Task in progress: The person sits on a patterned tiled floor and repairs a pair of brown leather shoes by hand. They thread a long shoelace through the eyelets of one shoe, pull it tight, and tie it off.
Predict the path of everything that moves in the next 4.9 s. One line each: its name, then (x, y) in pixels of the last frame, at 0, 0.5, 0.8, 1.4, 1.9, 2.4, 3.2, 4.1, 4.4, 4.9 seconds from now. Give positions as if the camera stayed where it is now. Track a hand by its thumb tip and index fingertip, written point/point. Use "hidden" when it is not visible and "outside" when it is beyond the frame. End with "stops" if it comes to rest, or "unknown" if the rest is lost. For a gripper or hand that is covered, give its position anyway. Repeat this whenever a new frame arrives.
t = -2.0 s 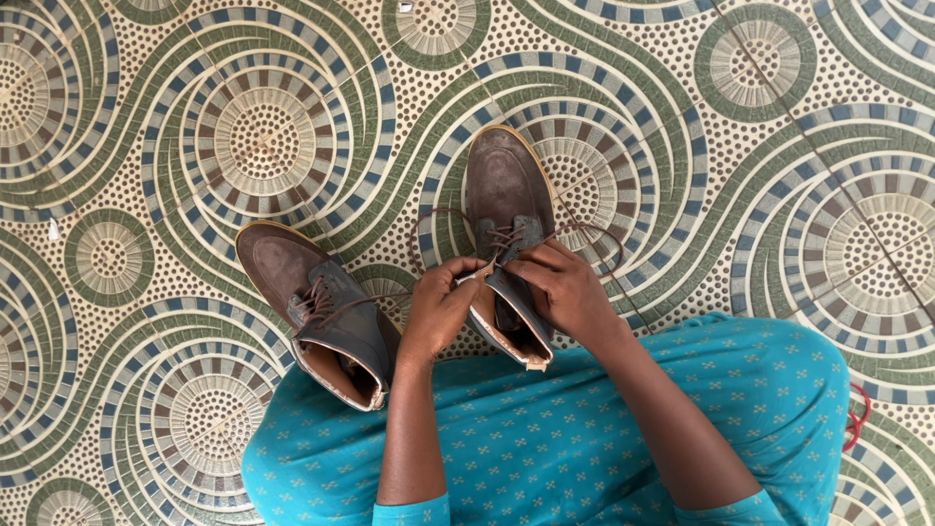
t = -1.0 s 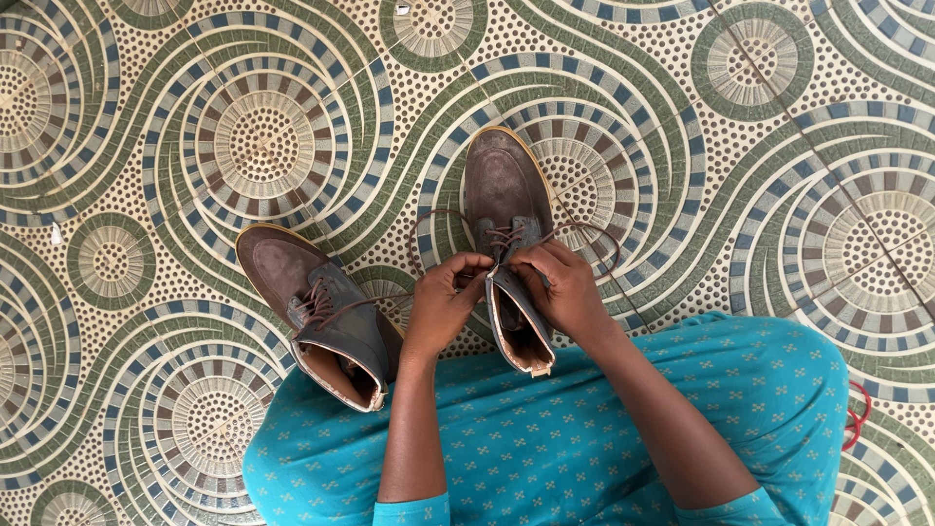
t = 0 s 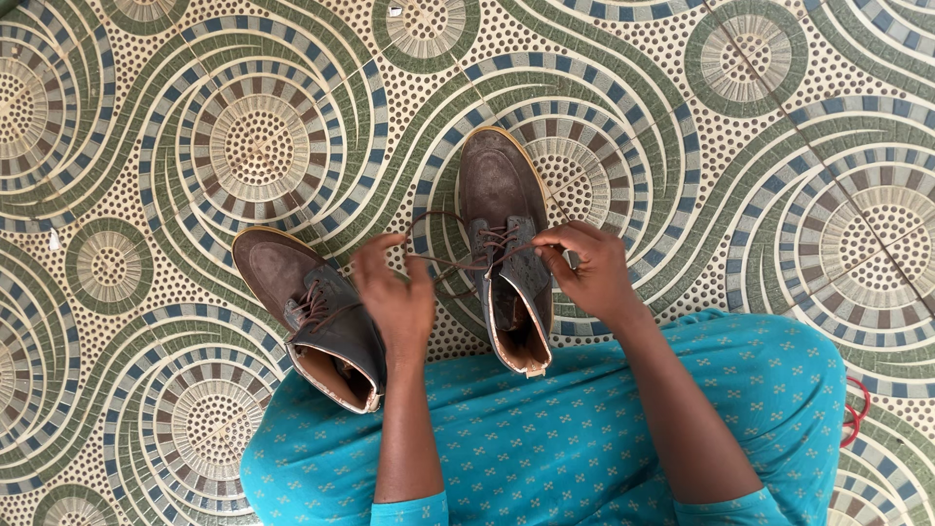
brown leather boot: (504, 244) (504, 244) (504, 244) (504, 244) (504, 244) (504, 244) (506, 245) (505, 267) (494, 266) (503, 288)
brown shoelace: (495, 257) (500, 255) (497, 257) (500, 255) (503, 254) (472, 226) (479, 223) (458, 225) (452, 234) (521, 248)
left hand: (405, 260)/(406, 248) (484, 272)/(486, 259) (430, 247)/(438, 247) (459, 275)/(455, 264) (460, 281)/(473, 271) (442, 279)/(442, 281) (462, 240)/(466, 234) (394, 212)/(408, 199) (390, 204)/(400, 189) (551, 212)/(562, 197)
right hand: (541, 249)/(534, 241) (527, 263)/(518, 252) (550, 252)/(542, 232) (548, 253)/(543, 235) (543, 250)/(544, 231) (535, 272)/(542, 229) (527, 293)/(529, 277) (516, 330)/(510, 288) (520, 319)/(527, 293) (535, 273)/(530, 234)

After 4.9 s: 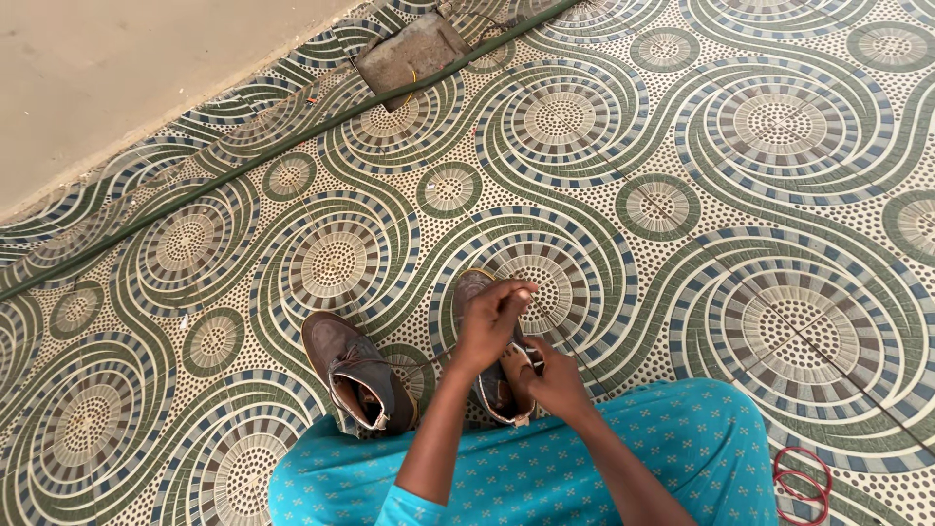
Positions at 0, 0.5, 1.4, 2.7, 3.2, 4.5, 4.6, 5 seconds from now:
brown leather boot: (494, 365) (495, 346) (496, 337) (494, 347) stops
brown shoelace: (504, 324) (518, 322) (486, 336) (590, 305) (591, 296) (579, 385) (577, 384) (542, 396)
left hand: (524, 297)/(533, 289) (515, 317)/(526, 310) (441, 234)/(453, 230) (526, 311)/(534, 306) (517, 282)/(524, 279) (620, 393)/(626, 370) (617, 395)/(625, 375) (597, 423)/(605, 416)
right hand: (525, 367)/(523, 338) (527, 354)/(530, 329) (533, 353)/(521, 327) (752, 302)/(740, 300) (710, 330)/(709, 328) (707, 397)/(703, 395) (713, 401)/(715, 397) (681, 476)/(682, 482)

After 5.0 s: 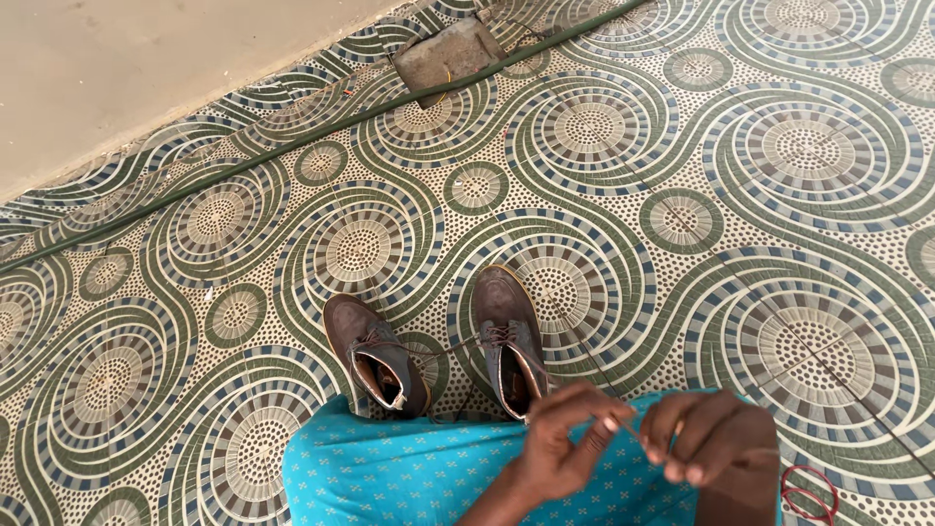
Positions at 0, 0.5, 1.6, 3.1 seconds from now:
brown shoelace: (562, 390) (530, 412) (520, 400) (538, 334)
left hand: (613, 421)/(622, 415) (584, 484)/(582, 482) (595, 469)/(617, 462) (539, 289)/(554, 279)
right hand: (694, 476)/(696, 479) (655, 510)/(636, 522) (530, 343)/(523, 341) (532, 343)/(527, 335)

